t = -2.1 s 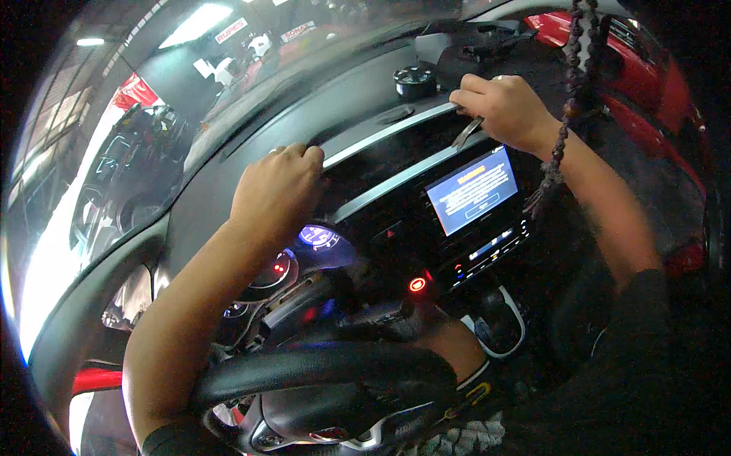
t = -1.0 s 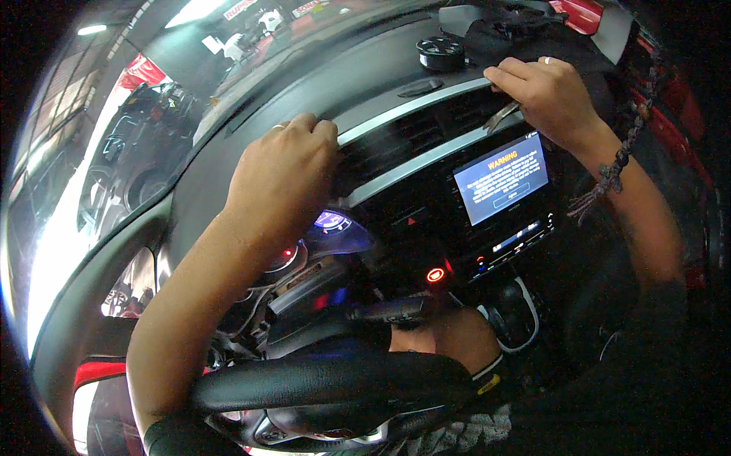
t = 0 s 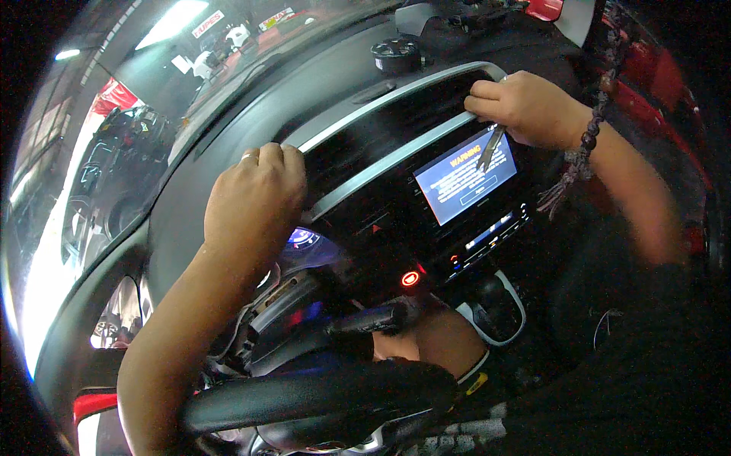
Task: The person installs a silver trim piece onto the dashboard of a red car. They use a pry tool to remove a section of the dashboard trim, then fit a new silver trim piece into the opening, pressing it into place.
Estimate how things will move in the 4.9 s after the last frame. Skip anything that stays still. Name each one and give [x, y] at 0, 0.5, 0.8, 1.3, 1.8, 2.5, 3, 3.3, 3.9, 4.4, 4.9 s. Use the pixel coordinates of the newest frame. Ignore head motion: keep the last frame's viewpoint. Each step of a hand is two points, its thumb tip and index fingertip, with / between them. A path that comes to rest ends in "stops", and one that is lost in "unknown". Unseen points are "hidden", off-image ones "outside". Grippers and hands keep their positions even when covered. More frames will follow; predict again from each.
silver vent trim frame: [394, 129] [395, 130] [382, 132] [384, 135] [382, 134] [379, 134] [385, 131] [390, 131] [374, 142] [380, 135] [388, 128]
metal pry tool: [492, 145] [497, 149] [498, 141] [491, 142] [445, 215] [357, 233] [333, 240] [338, 230] hidden hidden hidden
left hand: [280, 177]/[277, 168] [289, 178]/[285, 169] [276, 181]/[266, 173] [265, 186]/[259, 184] [237, 230]/[241, 217] [263, 196]/[263, 171] [272, 187]/[263, 181] [278, 188]/[268, 178] [266, 204]/[257, 186] [272, 188]/[253, 179] [276, 189]/[257, 185]
right hand: [498, 117]/[476, 106] [495, 122]/[480, 109] [494, 122]/[482, 106] [487, 122]/[478, 104] [437, 180]/[430, 165] [363, 203]/[360, 192] [337, 213]/[340, 203] [344, 209]/[341, 194] [348, 207]/[343, 177] [340, 161]/[334, 160] [325, 173]/[329, 168]

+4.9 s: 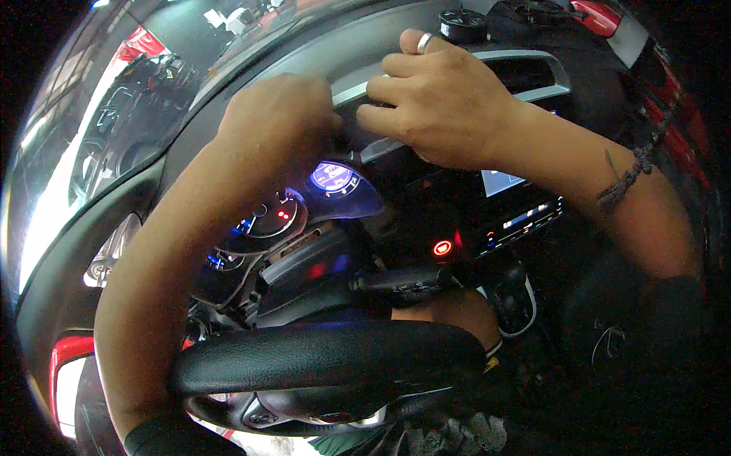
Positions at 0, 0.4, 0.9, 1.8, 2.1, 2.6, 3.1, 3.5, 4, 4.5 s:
silver vent trim frame: [451, 89] [484, 66] [496, 52] [494, 63] [496, 53] [499, 57] [443, 93] stops
metal pry tool: hidden hidden hidden hidden hidden hidden [450, 112] [446, 141] [451, 162] [446, 113]
left hand: [324, 125]/[303, 119] [314, 131]/[311, 125] [320, 144]/[320, 131] [327, 131]/[308, 114] [320, 137]/[314, 126] [322, 130]/[311, 112] [310, 126]/[306, 117] [312, 119]/[311, 101] [319, 110]/[306, 107] [315, 119]/[314, 105]
right hand: [386, 116]/[390, 112] [386, 121]/[394, 111] [376, 115]/[386, 103] [381, 123]/[397, 106] [390, 112]/[400, 98] [379, 116]/[396, 96] [480, 114]/[479, 98] [476, 145]/[468, 128] [481, 170]/[472, 152] [488, 108]/[472, 95]

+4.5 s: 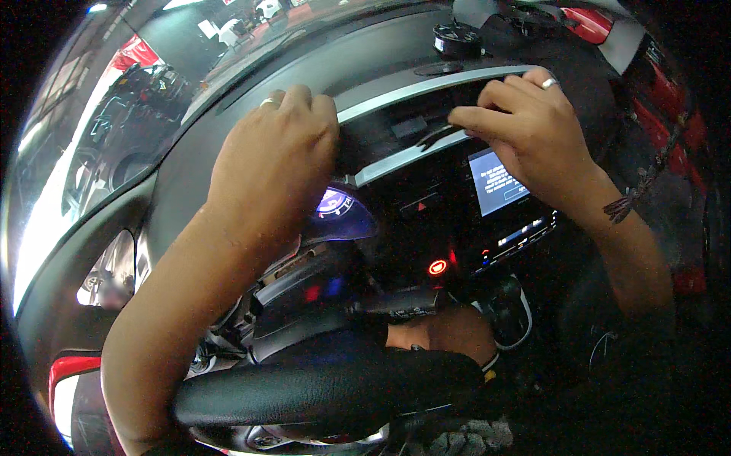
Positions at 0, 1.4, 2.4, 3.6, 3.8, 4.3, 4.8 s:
silver vent trim frame: [437, 114] [448, 108] [454, 110] [449, 109] [453, 106] [461, 105] [471, 98]
metal pry tool: [441, 133] [556, 85] [527, 86] [533, 125] [534, 136] [536, 137] [513, 123]
left hand: [308, 141]/[307, 127] [330, 136]/[323, 117] [323, 137]/[326, 124] [323, 132]/[326, 118] [327, 131]/[328, 114] [336, 119]/[327, 111] [452, 143]/[428, 137]
right hand: [483, 127]/[467, 114] [550, 96]/[551, 60] [553, 85]/[541, 70] [536, 120]/[533, 103] [541, 120]/[535, 107] [547, 119]/[541, 111] [531, 107]/[529, 100]

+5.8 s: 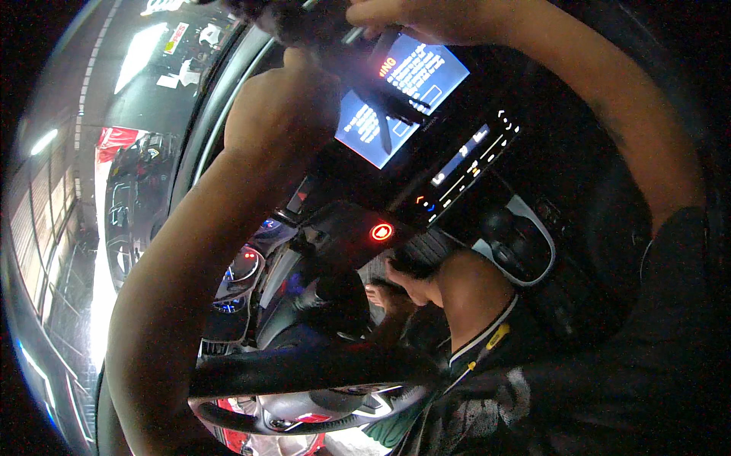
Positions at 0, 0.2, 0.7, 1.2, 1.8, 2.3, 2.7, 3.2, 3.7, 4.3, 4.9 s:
silver vent trim frame: [280, 48] [279, 48] [301, 40] [285, 86] [284, 94] [292, 64] [284, 79] [183, 91] [177, 59] [280, 135] [270, 129]
metal pry tool: [383, 48] [389, 51] [391, 54] [426, 53] [423, 54] [290, 193] [305, 201] [258, 148] [365, 94] [543, 57] [583, 56]
left hand: [322, 85]/[305, 81] [321, 85]/[310, 72] [319, 100]/[312, 75] [209, 170]/[199, 138] [216, 176]/[207, 159] [214, 177]/[208, 161] [228, 173]/[218, 156] [138, 162]/[134, 140] [126, 178]/[120, 160] [234, 280]/[247, 270] [233, 289]/[251, 268]
right hand: [375, 34]/[376, 19] [380, 37]/[380, 20] [381, 33]/[389, 17] [409, 23]/[383, 12] [404, 35]/[360, 23] [289, 161]/[285, 150] [297, 170]/[296, 157] [233, 88]/[183, 100] [487, 35]/outside [442, 69]/[456, 1] [461, 35]/outside

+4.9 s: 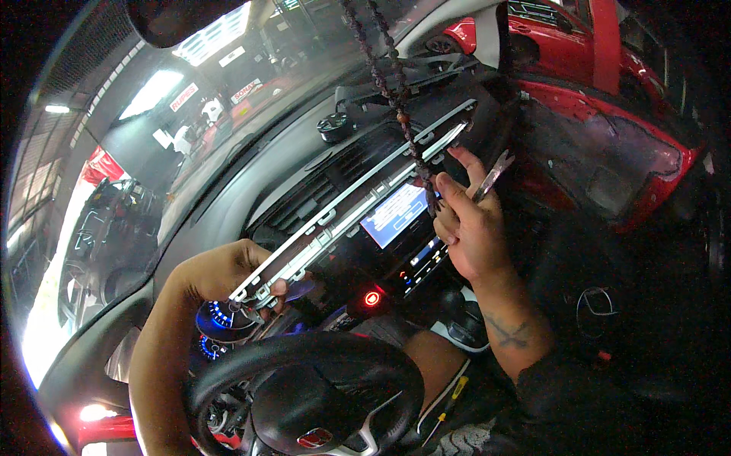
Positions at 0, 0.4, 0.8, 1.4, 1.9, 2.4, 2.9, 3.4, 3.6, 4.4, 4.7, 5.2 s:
silver vent trim frame: [356, 199] [358, 202] [350, 206] [346, 217] [349, 222] [371, 231] [395, 253] [457, 372] [460, 381] [600, 295] [595, 294] [585, 312]
metal pry tool: [491, 178] [497, 181] [496, 183] [503, 175] [503, 180] [489, 182] [550, 230] [579, 291] hidden hidden hidden hidden
left hand: [286, 295]/[293, 291] [285, 294]/[289, 293] [280, 299]/[287, 290] [266, 317]/[292, 291] [271, 322]/[294, 287] [279, 287]/[283, 282] [249, 279]/[251, 251] [334, 442]/[360, 436] outside/[410, 451] [459, 428]/[429, 409] [340, 443]/[325, 430] [334, 442]/[322, 431]
right hand: [444, 175]/[447, 152] [447, 179]/[452, 154] [447, 181]/[449, 156] [456, 167]/[454, 164] [459, 168]/[458, 168] [452, 181]/[450, 178] [524, 218]/[501, 201] [549, 279]/[546, 258] [562, 302]/[565, 280] [619, 269]/[620, 246] [611, 291]/[612, 286] [602, 301]/[605, 288]

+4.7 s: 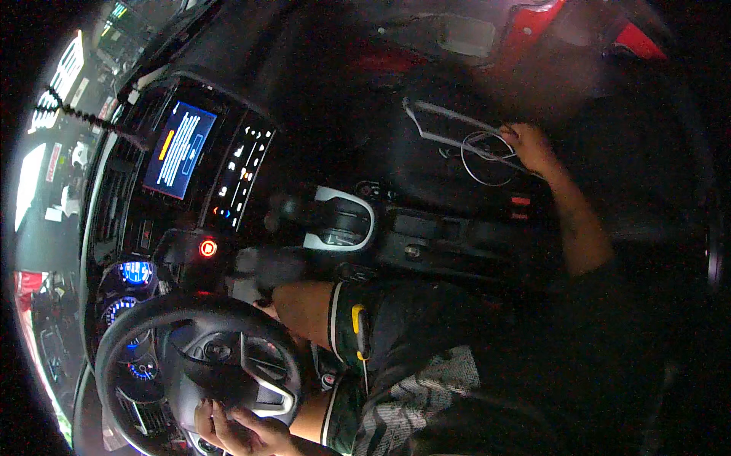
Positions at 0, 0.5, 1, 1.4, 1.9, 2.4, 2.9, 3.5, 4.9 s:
silver vent trim frame: [471, 137] [474, 162] [477, 168] [477, 168] [477, 168] [477, 168] hidden hidden hidden
metal pry tool: hidden hidden hidden hidden [506, 104] [340, 86] [176, 32] hidden hidden
left hand: [227, 412]/[210, 403] [225, 411]/[212, 405] [216, 415]/[203, 409] [209, 413]/[195, 407] [195, 442]/[184, 438] outside outside [269, 441]/[258, 451] [255, 430]/[249, 436]
right hand: [504, 132]/[503, 127] [501, 146]/[499, 131] [479, 154]/[477, 142] [485, 146]/[478, 129] [494, 110]/[500, 106] [280, 120]/[321, 111] [186, 24]/[178, 22] [189, 32]/[172, 34] outside

